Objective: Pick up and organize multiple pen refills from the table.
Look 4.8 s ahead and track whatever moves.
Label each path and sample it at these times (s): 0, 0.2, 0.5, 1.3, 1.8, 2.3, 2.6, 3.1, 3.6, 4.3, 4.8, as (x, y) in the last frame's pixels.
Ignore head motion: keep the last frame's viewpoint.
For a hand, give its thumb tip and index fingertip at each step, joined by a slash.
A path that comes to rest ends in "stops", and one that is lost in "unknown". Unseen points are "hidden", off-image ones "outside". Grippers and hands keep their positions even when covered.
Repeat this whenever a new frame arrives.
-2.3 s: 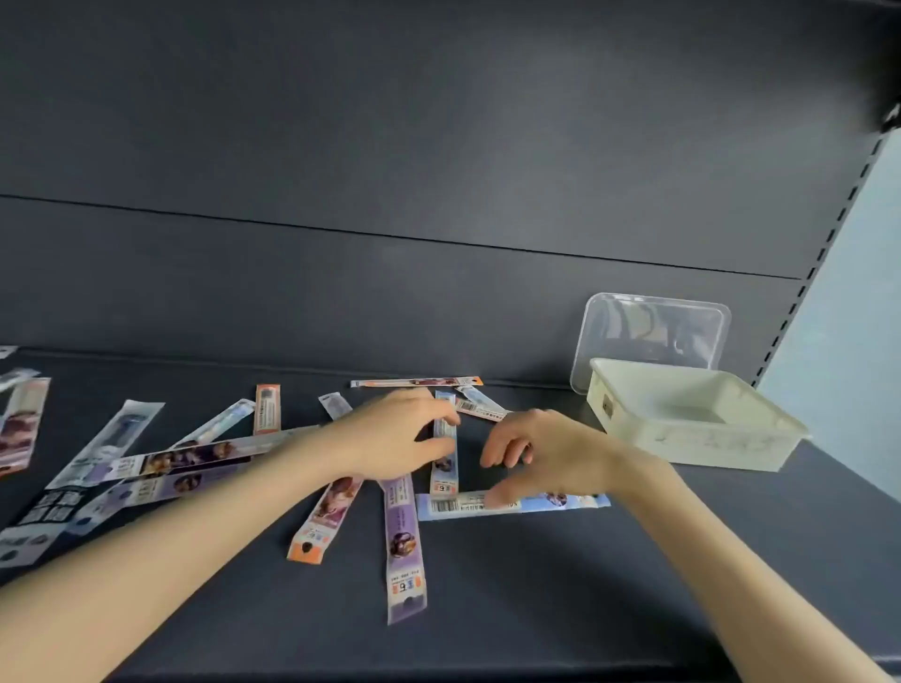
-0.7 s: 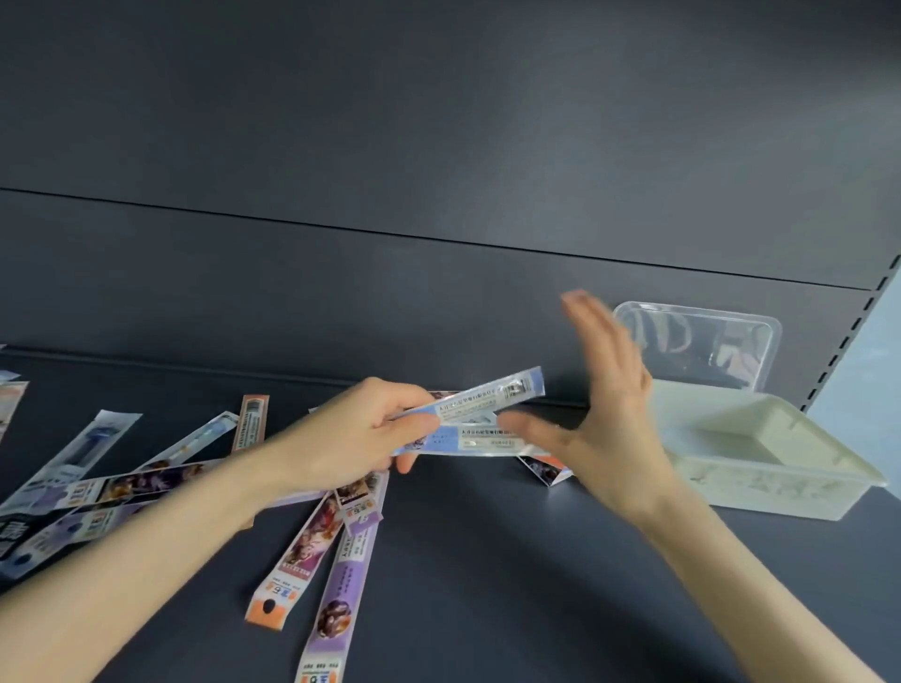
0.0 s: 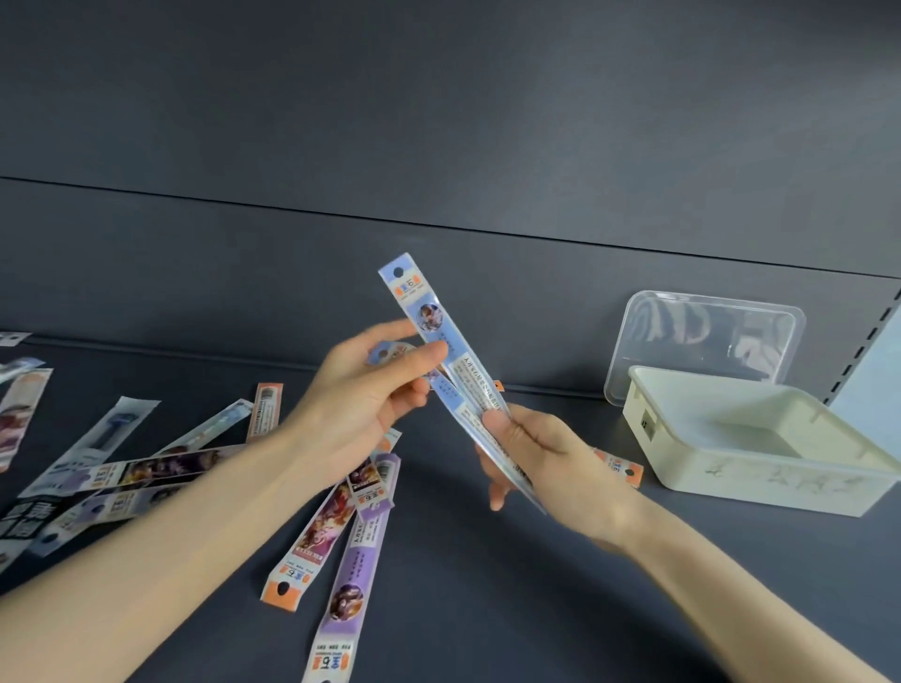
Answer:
blue pen refill packet: (458, 380) (460, 385) (455, 371) (618, 389) (645, 406) (596, 378) (590, 384) (551, 411) (579, 399) (578, 391) (560, 392)
blue pen refill packet: (453, 411) (451, 418) (440, 393) (632, 383) (606, 378) (580, 374) hidden hidden hidden hidden hidden
orange pen refill packet: (570, 445) (570, 445) (570, 445) (548, 438) (541, 439) (524, 374) (480, 360) (497, 365) (524, 390) (541, 390) (537, 389)
dark illustrated pen refill packet: hidden hidden hidden (535, 438) (536, 450) (545, 383) (507, 363) (522, 379) (548, 397) hidden hidden
left hand: (444, 352)/(440, 329) (442, 362)/(439, 342) (437, 345)/(442, 337) (509, 403)/(514, 394) (517, 436)/(507, 424) (526, 395)/(531, 388) (492, 384)/(494, 375) (508, 386)/(498, 379) (526, 419)/(516, 409) (551, 427)/(521, 421) (578, 325)/(577, 333)
right hand: (481, 409)/(477, 457) (479, 417)/(464, 465) (473, 421)/(452, 467) (579, 379)/(567, 400) (597, 380)/(583, 407) (536, 357)/(541, 372) (543, 350)/(539, 366) (504, 383)/(486, 396) (548, 350)/(510, 371) (578, 337)/(515, 378) (500, 389)/(502, 412)

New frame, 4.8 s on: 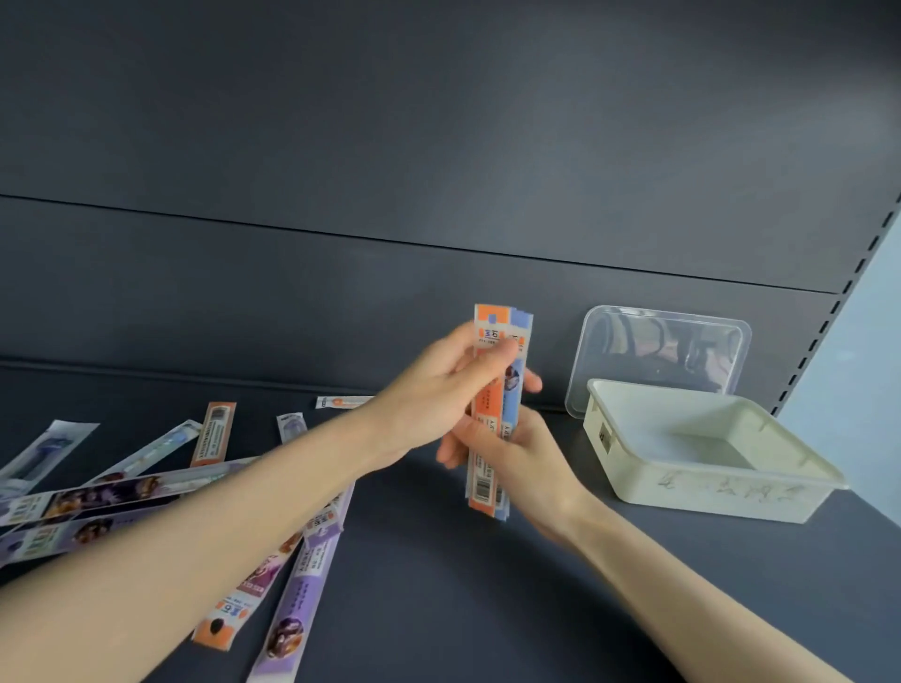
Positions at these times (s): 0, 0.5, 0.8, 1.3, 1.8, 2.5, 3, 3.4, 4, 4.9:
blue pen refill packet: (510, 411) (533, 401) (532, 402) (520, 408) (448, 429) (377, 447) (331, 473) (361, 393) (390, 403) (345, 425)
orange pen refill packet: (487, 408) (512, 407) (514, 405) (511, 391) (444, 421) (380, 442) hidden hidden hidden hidden
clear pen refill packet with orange tab: (391, 400) (391, 401) (389, 413) (471, 410) (432, 434) (371, 448) (326, 477) (353, 398) (379, 401) (346, 429)
purple pen refill packet: (301, 591) (301, 591) (301, 591) (301, 591) (268, 624) (201, 612) (132, 563) (208, 346) (295, 346) (255, 381)
clear pen refill packet with orange tab: (268, 570) (268, 570) (268, 570) (268, 570) (267, 584) (267, 604) (233, 562) (240, 486) (249, 389) (229, 387)
dark purple illustrated pen refill packet: (310, 479) (310, 479) (310, 479) (310, 479) (298, 490) hidden hidden hidden (293, 416) (262, 435)
left hand: (524, 344)/(527, 351) (383, 412)/(383, 404) (386, 406)/(394, 395) (455, 456)/(421, 429) (349, 547)/(333, 509) (281, 603)/(297, 529) (224, 573)/(242, 519) (258, 362)/(174, 273) (267, 358)/(275, 356) (235, 337)/(249, 343)
right hand: (452, 408)/(452, 433) (475, 382)/(470, 428) (473, 387)/(469, 422) (461, 391)/(449, 401) (384, 423)/(392, 455) (320, 460)/(306, 469) (261, 532)/(316, 551) (297, 387)/(297, 413) (332, 384)/(329, 403) (291, 422)/(281, 416)

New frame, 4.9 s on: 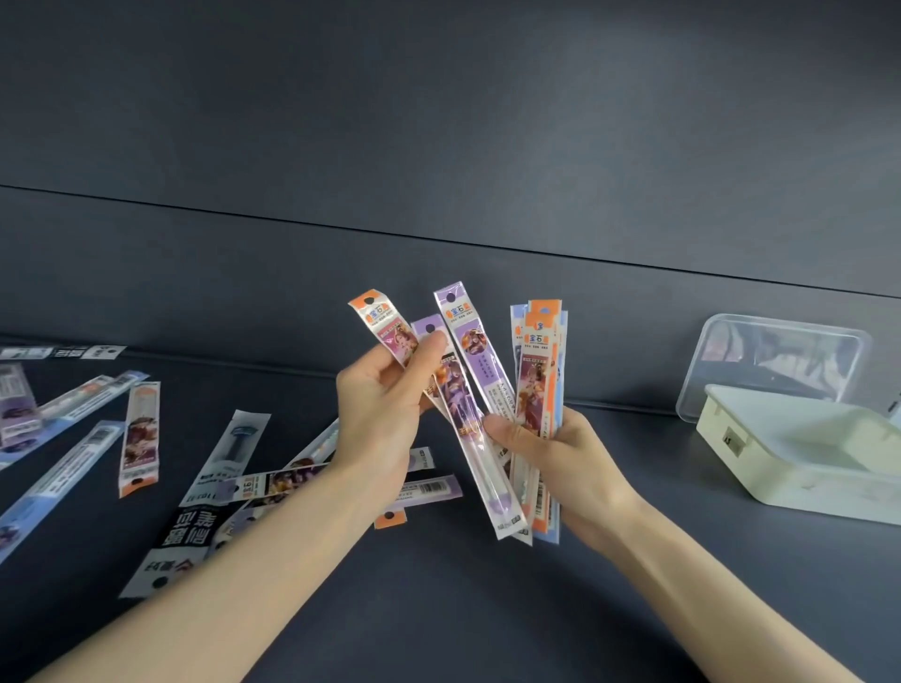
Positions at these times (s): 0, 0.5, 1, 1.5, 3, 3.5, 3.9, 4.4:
blue pen refill packet: (539, 421) (535, 424) (552, 399) (556, 413) (523, 419) (504, 423) (517, 428) (570, 402)
purple pen refill packet: (489, 380) (474, 392) (560, 373) hidden hidden hidden hidden hidden
clear pen refill packet with orange tab: (427, 384) (424, 378) (519, 345) (536, 403) hidden hidden hidden hidden
dark purple illustrated pen refill packet: (469, 428) (476, 427) (519, 412) (536, 415) hidden hidden hidden hidden
pair of purple pen refill packets: (345, 489) (345, 489) (345, 489) (345, 489) (345, 489) (371, 483) (402, 451) (441, 376)
left hand: (442, 340)/(450, 345) (446, 328)/(444, 359) (571, 346)/(568, 307) (601, 391)/(599, 364) (405, 519)/(396, 462) (406, 506)/(390, 496) (434, 480)/(424, 457) (396, 347)/(384, 325)
right hand: (488, 417)/(476, 411) (487, 413)/(463, 434) (498, 431)/(501, 411) (500, 448)/(502, 435) (464, 423)/(488, 458) (447, 441)/(441, 433) (460, 447)/(463, 463) (505, 401)/(499, 406)

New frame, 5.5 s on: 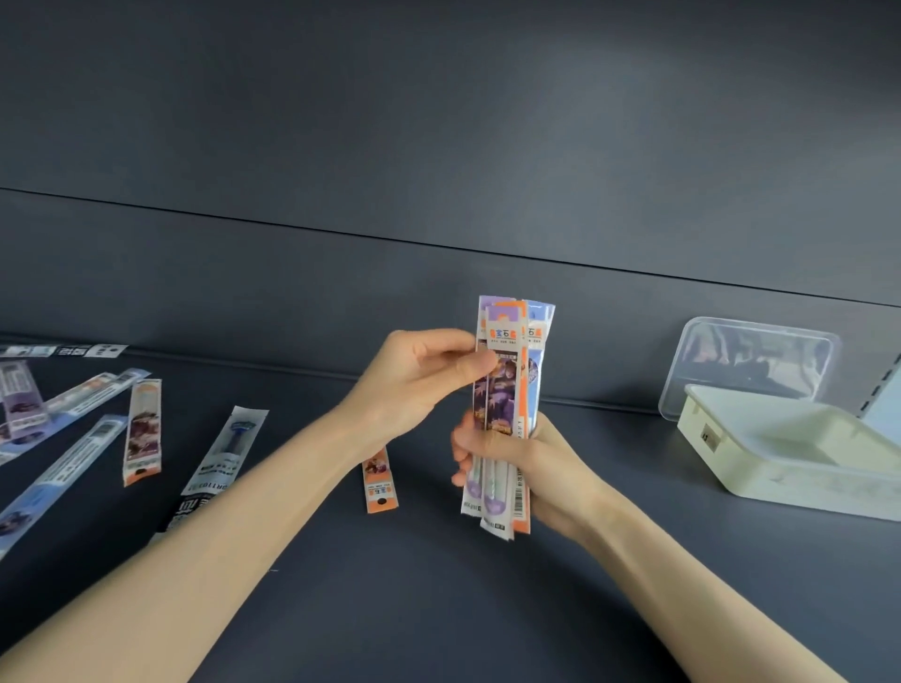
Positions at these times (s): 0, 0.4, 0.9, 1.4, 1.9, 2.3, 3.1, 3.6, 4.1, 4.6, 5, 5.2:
blue pen refill packet: (505, 414) (490, 418) (511, 418) (492, 421) (392, 389) (334, 377) (302, 387) (274, 367) (262, 324) (253, 337) (255, 344) (252, 337)
orange pen refill packet: (376, 468) (376, 468) (377, 456) (405, 477) (333, 362) (267, 352) (229, 365) hidden hidden hidden hidden hidden
wide white and black pen refill packet: (211, 482) (211, 482) (211, 482) (211, 482) (211, 482) (167, 477) (158, 424) (136, 338) (200, 304) (196, 324) (205, 331) (201, 324)
left hand: (496, 359)/(504, 343) (532, 376)/(535, 372) (408, 468)/(397, 465) (409, 481)/(413, 442) (285, 471)/(277, 409) (253, 478)/(275, 391) (228, 426)/(222, 415) (179, 308)/(177, 297) (264, 286)/(270, 245) (283, 306)/(295, 285) (289, 307)/(296, 286) (289, 308)/(282, 309)
right hand: (453, 440)/(461, 441) (436, 455)/(440, 447) (445, 436)/(460, 448) (435, 436)/(426, 434) (343, 405)/(347, 413) (287, 393)/(288, 386) (257, 419)/(270, 429) (218, 390)/(238, 400) (218, 355)/(225, 344) (209, 370)/(220, 360) (222, 383)/(229, 356) (214, 375)/(220, 364)

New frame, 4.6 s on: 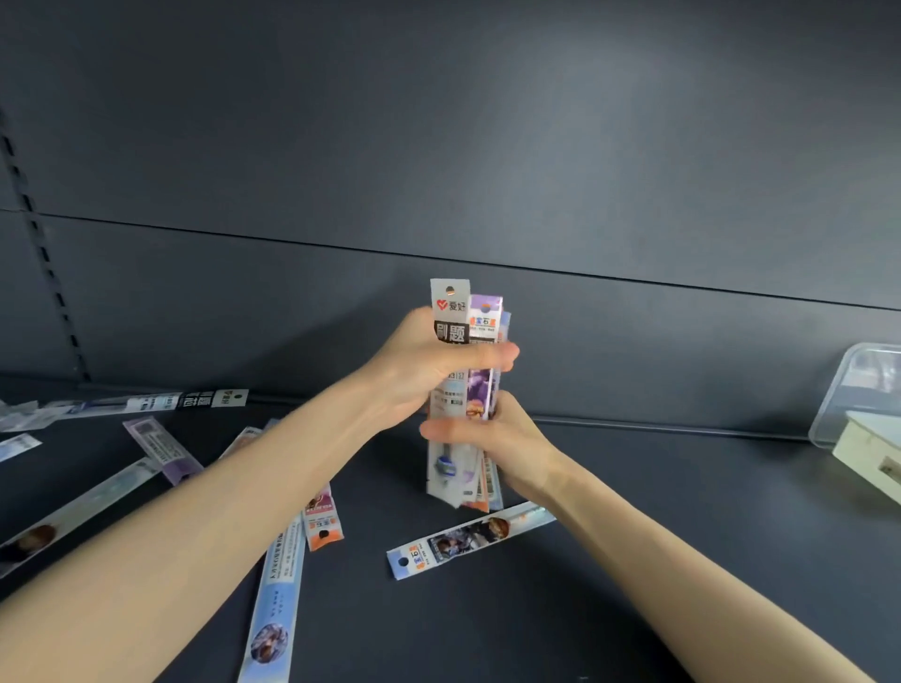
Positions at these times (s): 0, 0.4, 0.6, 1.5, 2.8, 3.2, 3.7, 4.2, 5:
blue pen refill packet: (470, 396) (467, 402) (470, 396) (736, 532) (414, 412) (380, 395) (404, 391) (381, 390) (449, 346)
wide white and black pen refill packet: (450, 393) (452, 399) (456, 392) (775, 554) (388, 410) (342, 383) (365, 377) (343, 374) (400, 330)
light blue illustrated pen refill packet: (476, 537) (476, 537) (476, 537) (488, 535) (383, 398) (370, 386) hidden hidden hidden
orange illustrated pen refill packet: (317, 493) (317, 493) (317, 493) (317, 493) (319, 481) (339, 490) (350, 432) (371, 373) (463, 314)
blue pen refill packet: (276, 599) (276, 599) (276, 599) (276, 599) (276, 599) (276, 599) (276, 599) (276, 599) (309, 389)
left hand: (519, 363)/(510, 334) (513, 361)/(514, 337) (516, 363)/(511, 365) (508, 566)/(513, 539) (319, 442)/(325, 433) (288, 531)/(338, 473) (297, 429)/(311, 420) (327, 405)/(338, 379) (290, 398)/(297, 402)
right hand: (422, 434)/(422, 420) (424, 445)/(429, 414) (427, 439)/(425, 425) (654, 582)/(687, 591) (360, 445)/(363, 447) (334, 424)/(340, 423) (351, 412)/(354, 412) (327, 413)/(329, 399) (385, 364)/(400, 372)

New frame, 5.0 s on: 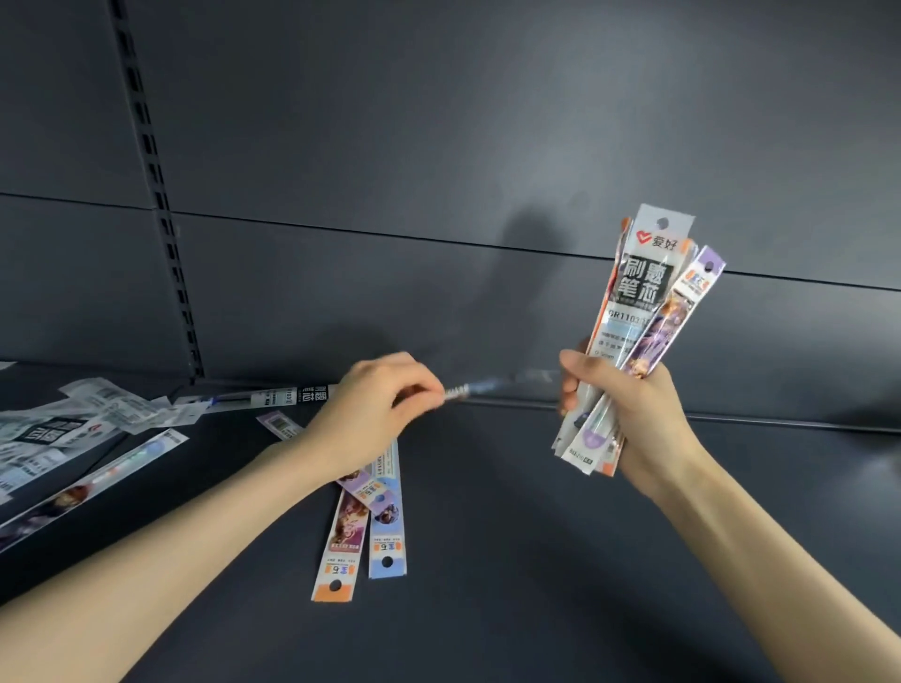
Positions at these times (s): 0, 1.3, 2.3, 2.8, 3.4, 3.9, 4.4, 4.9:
blue pen refill packet: (632, 342) (494, 416) (502, 400) (547, 398) (569, 388) (554, 394) (503, 417) (470, 411)
wide white and black pen refill packet: (624, 328) (482, 409) (493, 390) (537, 393) (559, 380) (547, 383) (501, 411) (469, 409)
bunch of purple, blue and orange pen refill packets: (363, 493) (363, 493) (388, 508) (426, 474) (426, 443) (445, 349) (460, 405) (437, 409)
left hand: (439, 393)/(443, 397) (538, 389)/(542, 388) (389, 499)/(430, 442) (451, 494)/(448, 450) (452, 463)/(438, 445) (478, 329)/(482, 320) (502, 373)/(509, 346) (520, 394)/(519, 354)
right hand: (555, 360)/(577, 368) (445, 459)/(441, 435) (447, 429)/(464, 435) (491, 429)/(507, 432) (507, 414)/(527, 426) (489, 417)/(494, 402) (447, 460)/(438, 417) (423, 464)/(418, 427)

